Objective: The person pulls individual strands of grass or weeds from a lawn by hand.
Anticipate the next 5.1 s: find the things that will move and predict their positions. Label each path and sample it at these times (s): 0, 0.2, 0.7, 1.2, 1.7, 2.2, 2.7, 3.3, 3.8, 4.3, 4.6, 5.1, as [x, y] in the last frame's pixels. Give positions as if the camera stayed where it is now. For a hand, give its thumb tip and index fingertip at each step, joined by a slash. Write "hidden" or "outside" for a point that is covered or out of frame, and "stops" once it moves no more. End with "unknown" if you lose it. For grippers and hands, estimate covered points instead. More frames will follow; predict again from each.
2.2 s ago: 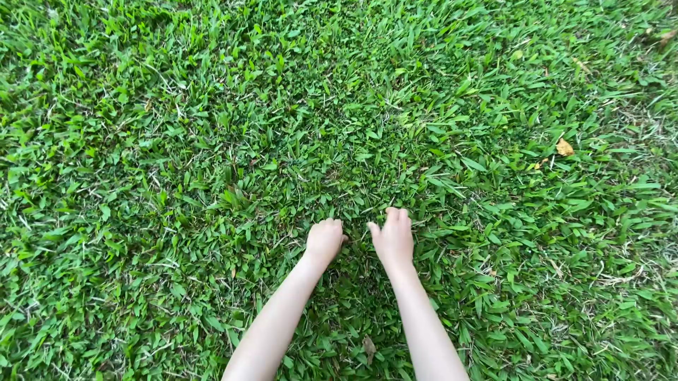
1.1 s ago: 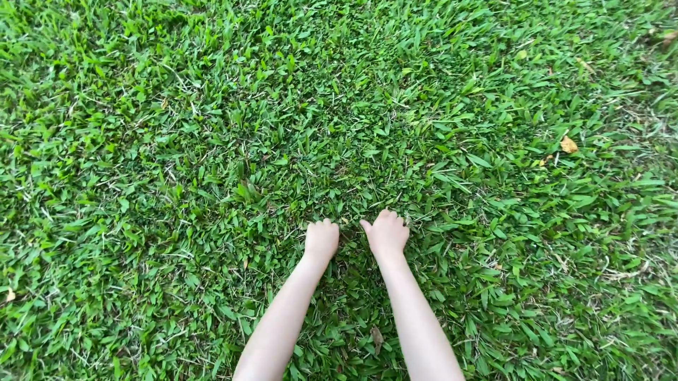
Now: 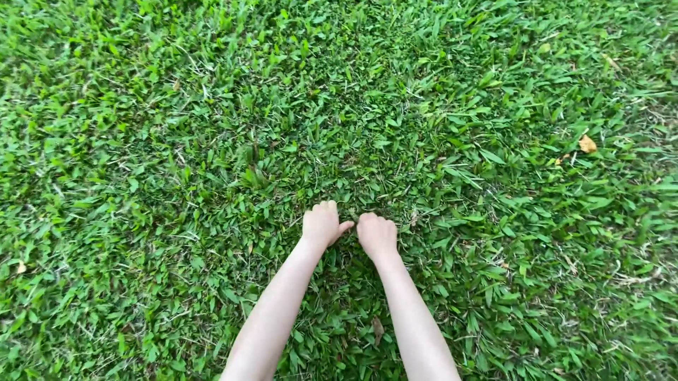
left hand: [355, 223]/[331, 210] [348, 221]/[333, 208] [343, 242]/[339, 237] [322, 189]/[307, 175] [317, 192]/[317, 191] [342, 184]/[325, 182] [325, 177]/[323, 177] [339, 220]/[313, 221] [325, 265]/[320, 267] [290, 187]/[258, 195] [279, 217]/[270, 222] [271, 215]/[270, 223]
right hand: [361, 221]/[366, 226] [359, 215]/[365, 221] [369, 224]/[384, 222] [343, 205]/[355, 204] [361, 205]/[378, 205] [361, 193]/[367, 200] [368, 192]/[390, 201] [388, 219]/[395, 228] [327, 229]/[339, 208] [363, 218]/[380, 233] [312, 227]/[345, 235] [313, 226]/[322, 229]

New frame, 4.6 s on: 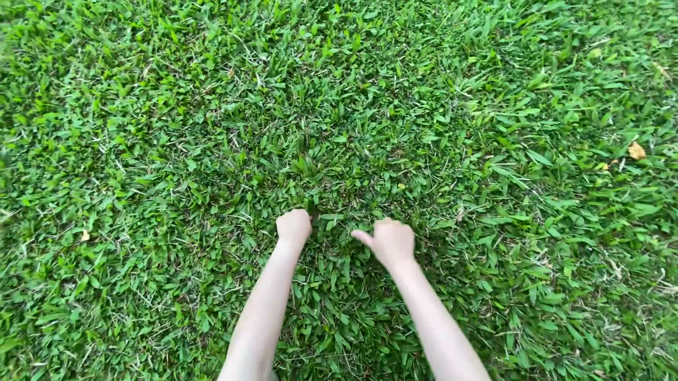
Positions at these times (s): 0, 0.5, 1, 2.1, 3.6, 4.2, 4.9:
left hand: [312, 218]/[302, 222] [309, 218]/[306, 225] [311, 203]/[289, 215] [327, 201]/[305, 214] [301, 242]/[299, 245] [347, 206]/[323, 207] [337, 204]/[315, 212]
right hand: [351, 234]/[382, 244] [349, 232]/[357, 235] [393, 227]/[395, 230] [356, 255]/[365, 260] [336, 240]/[360, 243] [375, 229]/[381, 240] [360, 227]/[369, 234]

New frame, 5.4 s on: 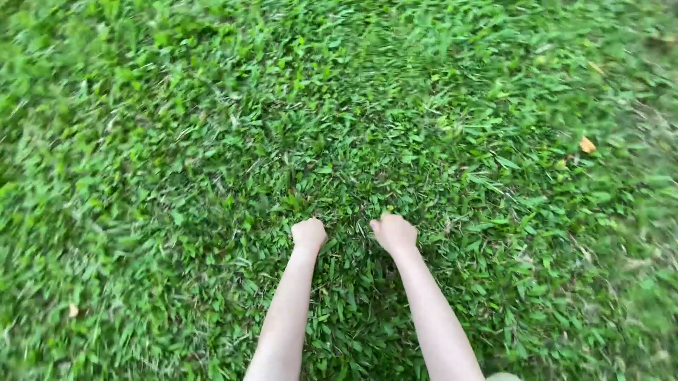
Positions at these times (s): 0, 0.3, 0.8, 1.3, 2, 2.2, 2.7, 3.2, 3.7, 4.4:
left hand: [319, 232]/[317, 234] [322, 244]/[318, 250] [326, 200]/[321, 210] [312, 153]/[296, 156] [308, 159]/[307, 165] [336, 181]/[333, 186] [325, 160]/[302, 165] [321, 168]/[320, 172] [332, 171]/[325, 182] [338, 156]/[317, 152]
right hand: [372, 224]/[385, 228] [363, 214]/[384, 209] [371, 233]/[371, 232] [357, 171]/[371, 171] [367, 174]/[373, 189] [369, 168]/[377, 176] [347, 146]/[356, 145] [347, 167]/[354, 171] [339, 162]/[358, 158] [382, 145]/[398, 160]

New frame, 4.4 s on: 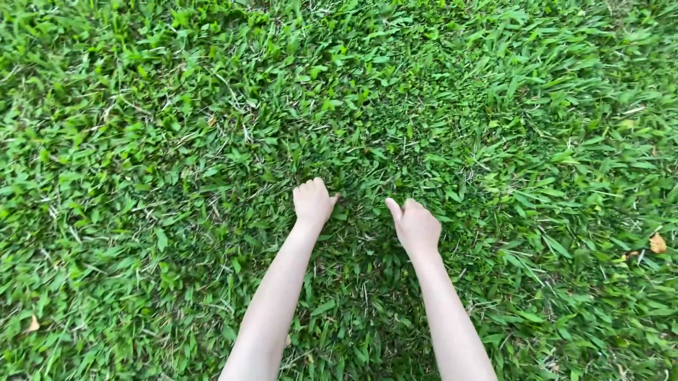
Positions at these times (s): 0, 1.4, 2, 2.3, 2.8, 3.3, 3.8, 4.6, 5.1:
small tuft of grass: hidden [337, 187] [333, 201] [321, 187] hidden hidden hidden hidden hidden
left hand: [340, 197]/[317, 188] [330, 191]/[334, 190] [335, 203]/[334, 202] [320, 188]/[315, 191] [334, 202]/[336, 181] [333, 217]/[328, 223] [340, 221]/[328, 230] [359, 200]/[339, 191] [349, 182]/[336, 178]
right hand: [390, 200]/[406, 219] [411, 188]/[414, 195] [402, 199]/[418, 218] [397, 211]/[404, 220] [398, 214]/[406, 226] [389, 230]/[401, 242] [385, 212]/[408, 212] [415, 225]/[426, 216] [428, 222]/[430, 218]

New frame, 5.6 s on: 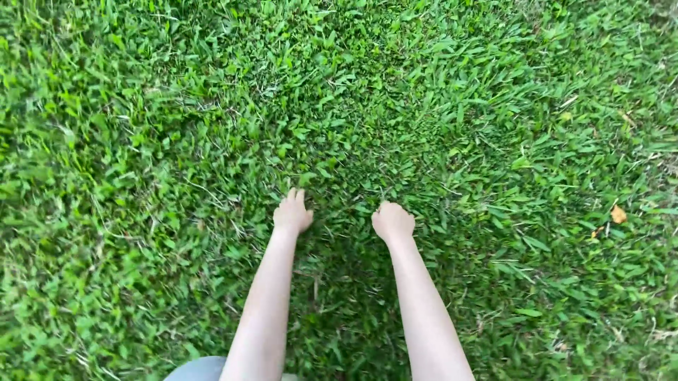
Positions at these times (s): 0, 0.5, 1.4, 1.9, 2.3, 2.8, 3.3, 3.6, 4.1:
small tuft of grass: hidden hidden hidden hidden hidden hidden [372, 177] [373, 192] hidden
left hand: [311, 211]/[298, 186] [305, 190]/[289, 184] [331, 193]/[330, 193] [325, 179]/[314, 189] [329, 206]/[313, 205] [334, 196]/[319, 203] [310, 198]/[302, 203] [280, 195]/[273, 202] [269, 208]/[259, 216]
right hand: [374, 213]/[380, 213] [339, 166]/[362, 167] [344, 186]/[371, 180] [394, 185]/[399, 195] [368, 201]/[388, 197] [382, 197]/[391, 213] [373, 189]/[379, 186] [374, 199]/[383, 202] [294, 216]/[306, 210]

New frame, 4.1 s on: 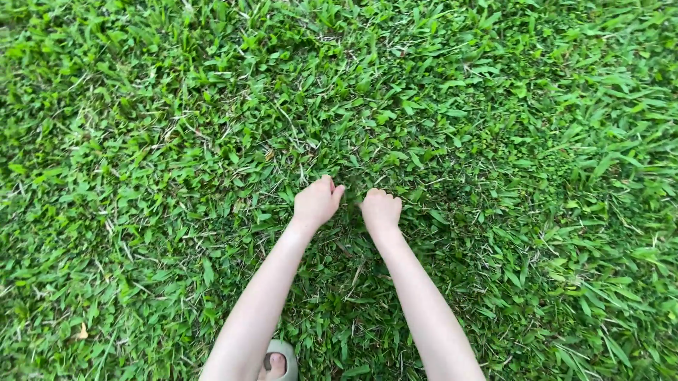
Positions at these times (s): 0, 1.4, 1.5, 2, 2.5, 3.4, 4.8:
left hand: [343, 188]/[330, 190] [283, 187]/[264, 197] [295, 202]/[269, 216] [277, 214]/[270, 217] [286, 207]/[263, 208] [275, 202]/[273, 211] [253, 207]/[257, 218]
right hand: [362, 205]/[376, 204] [358, 211]/[366, 221] [364, 203]/[370, 216] [287, 230]/[304, 210] [303, 220]/[312, 228] [341, 175]/[351, 167] [338, 184]/[351, 190]

